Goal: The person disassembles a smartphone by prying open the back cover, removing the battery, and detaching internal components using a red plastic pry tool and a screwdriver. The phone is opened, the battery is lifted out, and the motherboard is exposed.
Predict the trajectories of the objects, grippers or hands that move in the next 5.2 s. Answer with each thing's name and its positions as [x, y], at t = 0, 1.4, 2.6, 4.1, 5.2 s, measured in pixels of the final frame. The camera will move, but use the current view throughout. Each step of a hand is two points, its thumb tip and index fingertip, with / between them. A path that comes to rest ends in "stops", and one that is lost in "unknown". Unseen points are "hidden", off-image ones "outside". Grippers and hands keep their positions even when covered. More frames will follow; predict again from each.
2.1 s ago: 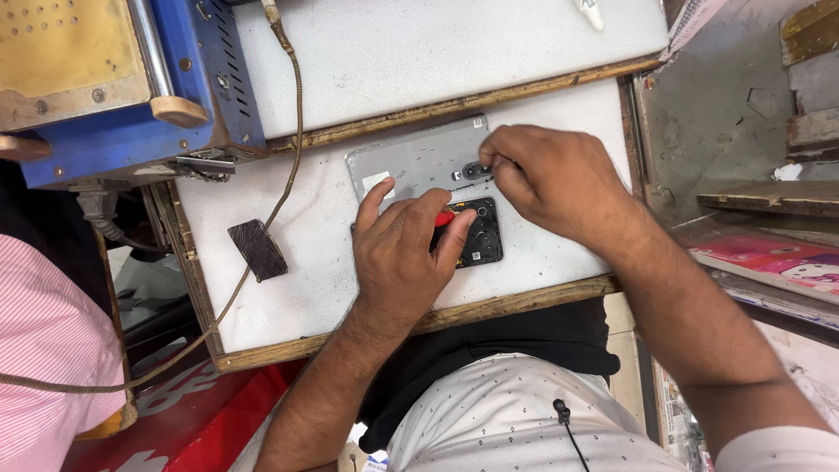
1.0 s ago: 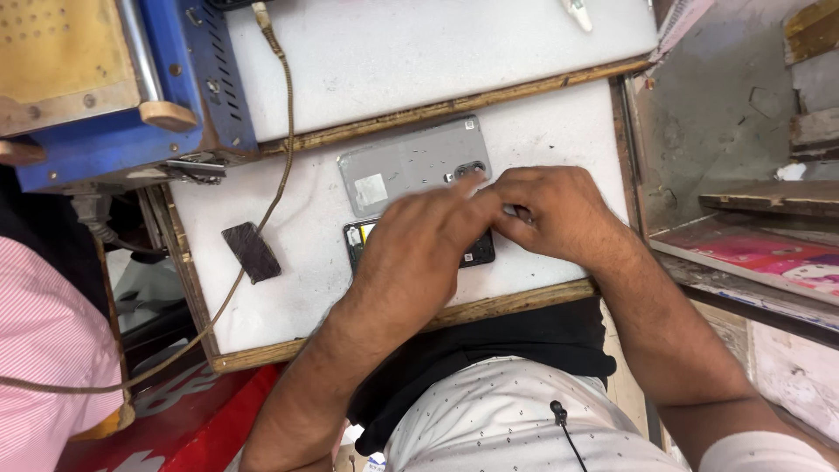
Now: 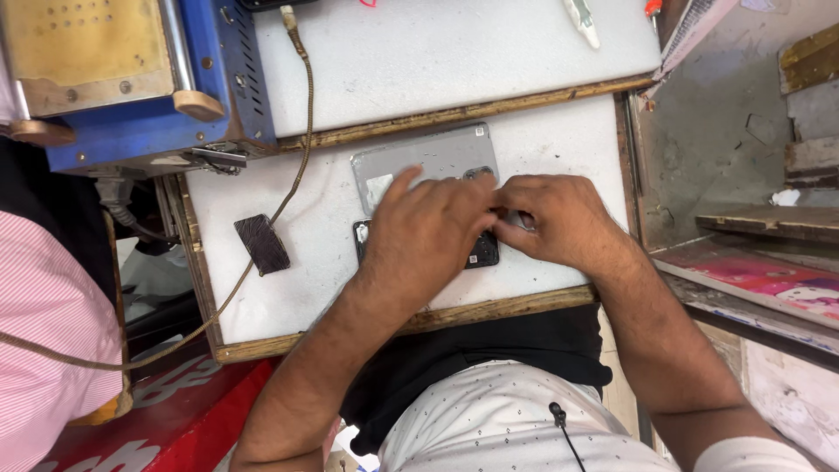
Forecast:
red precision screwdriver: hidden [385, 218] [437, 209] hidden hidden
left hand: [485, 227]/[482, 185] [411, 215]/[380, 200] [465, 212]/[438, 185] [516, 197]/[517, 158] [502, 197]/[504, 165]
right hand: [491, 228]/[494, 205] [484, 230]/[479, 215] [442, 171]/[449, 156] [508, 202]/[514, 185] [513, 201]/[513, 190]

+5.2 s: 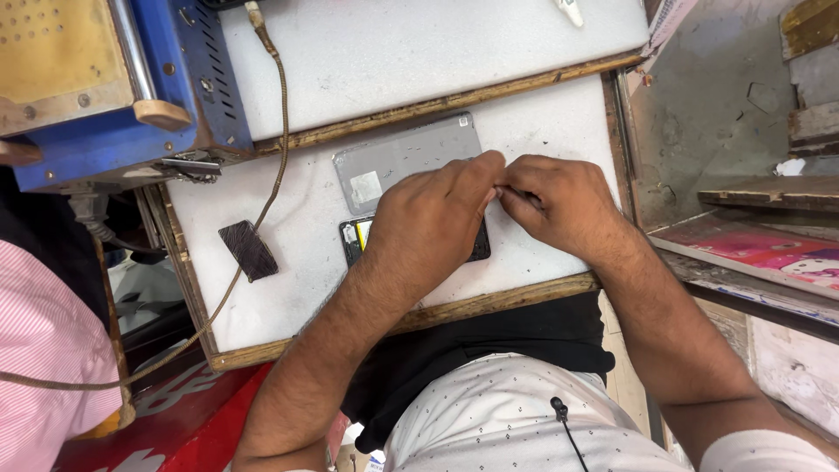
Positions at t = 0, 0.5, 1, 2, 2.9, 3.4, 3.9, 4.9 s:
red precision screwdriver: hidden hidden hidden hidden hidden hidden [392, 176] [443, 196]
left hand: [488, 196]/[487, 164] [489, 195]/[481, 160] [486, 193]/[528, 159] [493, 199]/[509, 174] [489, 212]/[529, 181] [484, 200]/[516, 163] [411, 177]/[382, 148] [471, 201]/[447, 168]
right hand: [502, 197]/[503, 186] [501, 193]/[492, 183] [502, 198]/[504, 182] [504, 204]/[506, 186] [506, 205]/[501, 187] [499, 204]/[502, 182] [481, 205]/[486, 195] [483, 195]/[488, 188]

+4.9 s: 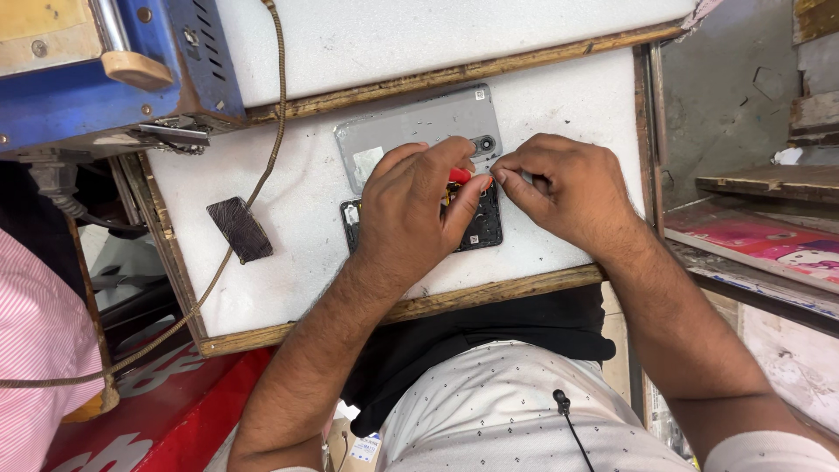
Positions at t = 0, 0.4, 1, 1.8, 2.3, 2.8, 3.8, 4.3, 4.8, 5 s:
pink-edged smartphone with back removed: [423, 224] [423, 224] [423, 224] [423, 224] [423, 224] [423, 224] [418, 230] [428, 241] [427, 239] [440, 236]
red precision screwdriver: [461, 176] [532, 175] [407, 188] [195, 223] [203, 221] [211, 250] [159, 285] stops
left hand: [489, 183]/[468, 146] [520, 180]/[534, 159] [413, 173]/[373, 147] [274, 188]/[229, 183] [262, 200]/[211, 180] [275, 233]/[225, 188] [398, 285]/[382, 238] [405, 296]/[375, 248] [386, 290]/[358, 229] [390, 286]/[382, 233]
right hand: [498, 178]/[502, 170] [511, 183]/[506, 164] [492, 196]/[495, 179] [486, 193]/[494, 167] [481, 160]/[481, 142] [475, 171]/[482, 151] [453, 152]/[458, 140] [497, 147]/[481, 136] [513, 211]/[479, 177] [501, 228]/[482, 168]

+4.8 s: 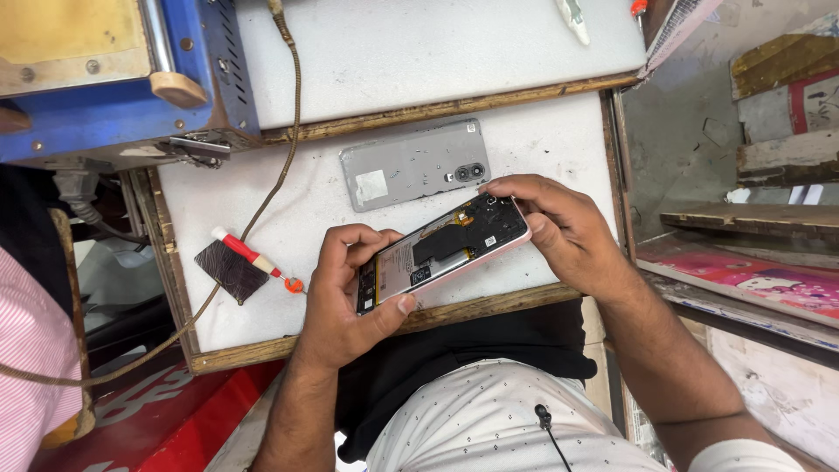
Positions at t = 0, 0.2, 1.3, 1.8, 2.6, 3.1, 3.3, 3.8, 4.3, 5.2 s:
pink-edged smartphone with back removed: [439, 252] [451, 249] [485, 224] [485, 222] [494, 218] [494, 222] [500, 223] [498, 222] [497, 222] [494, 211]
SIM ejector pin on a rubber-band tether: hidden hidden hidden hidden outside [563, 139] [560, 141] [556, 148] [553, 148] hidden
left hand: [407, 298]/[378, 240] [411, 293]/[400, 245] [368, 218]/[352, 205] outside outside [538, 178]/[562, 163] [538, 177]/[560, 160] [544, 191]/[553, 173] [544, 191]/[553, 170] [557, 64]/[584, 41]
right hand: [529, 222]/[493, 192] [518, 237]/[497, 184] [531, 173]/[505, 167] [540, 169]/[509, 160] [569, 162]/[541, 153] [575, 165]/[541, 164] [580, 164]/[548, 164] [575, 164]/[539, 160] [566, 164]/[537, 156] [557, 163]/[527, 150]

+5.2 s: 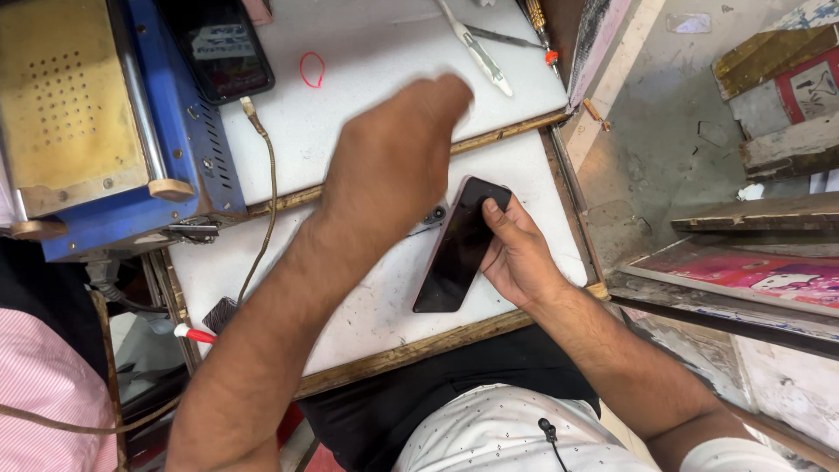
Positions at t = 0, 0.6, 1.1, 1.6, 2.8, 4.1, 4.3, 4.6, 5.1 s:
pink-edged smartphone with back removed: [461, 245] [450, 270] [436, 259] [438, 257] [427, 221] [342, 248] [348, 247] [355, 248] [358, 255]
left hand: [446, 129]/[458, 111] [408, 232]/[408, 238] [388, 224]/[391, 234] [387, 223]/[390, 229] [403, 318]/[408, 318] [353, 256]/[294, 216] [366, 253]/[295, 216] [380, 255]/[304, 217] [388, 265]/[307, 218]
right hand: [492, 199]/[471, 190] [451, 223]/[441, 215] [428, 213]/[424, 213] [432, 207]/[425, 211] [479, 225]/[471, 209] [430, 291]/[411, 260] [439, 281]/[417, 260] [435, 283]/[417, 267] [433, 288]/[411, 252]

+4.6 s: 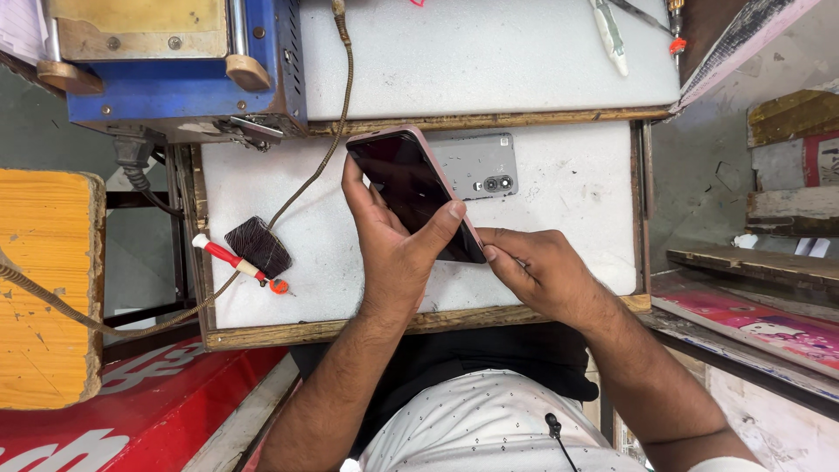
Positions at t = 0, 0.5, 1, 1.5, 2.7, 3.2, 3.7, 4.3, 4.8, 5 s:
pink-edged smartphone with back removed: [417, 195] [417, 203] [432, 205] [464, 215] [450, 230] [458, 233] [411, 240] [423, 240] [426, 243] [432, 241]
left hand: [456, 208]/[371, 148] [458, 221]/[375, 149] [478, 233]/[394, 145] [499, 251]/[421, 152] [459, 249]/[493, 212] [455, 242]/[419, 184] [382, 218]/[356, 220] [415, 219]/[382, 223] [435, 230]/[397, 227] [445, 230]/[405, 210]
right hand: [487, 253]/[469, 233] [480, 258]/[467, 216] [485, 241]/[477, 206] [514, 217]/[505, 201] [530, 258]/[509, 229] [544, 240]/[525, 227] [506, 263]/[475, 239] [503, 269]/[481, 246] [485, 265]/[459, 237] [482, 260]/[461, 232]

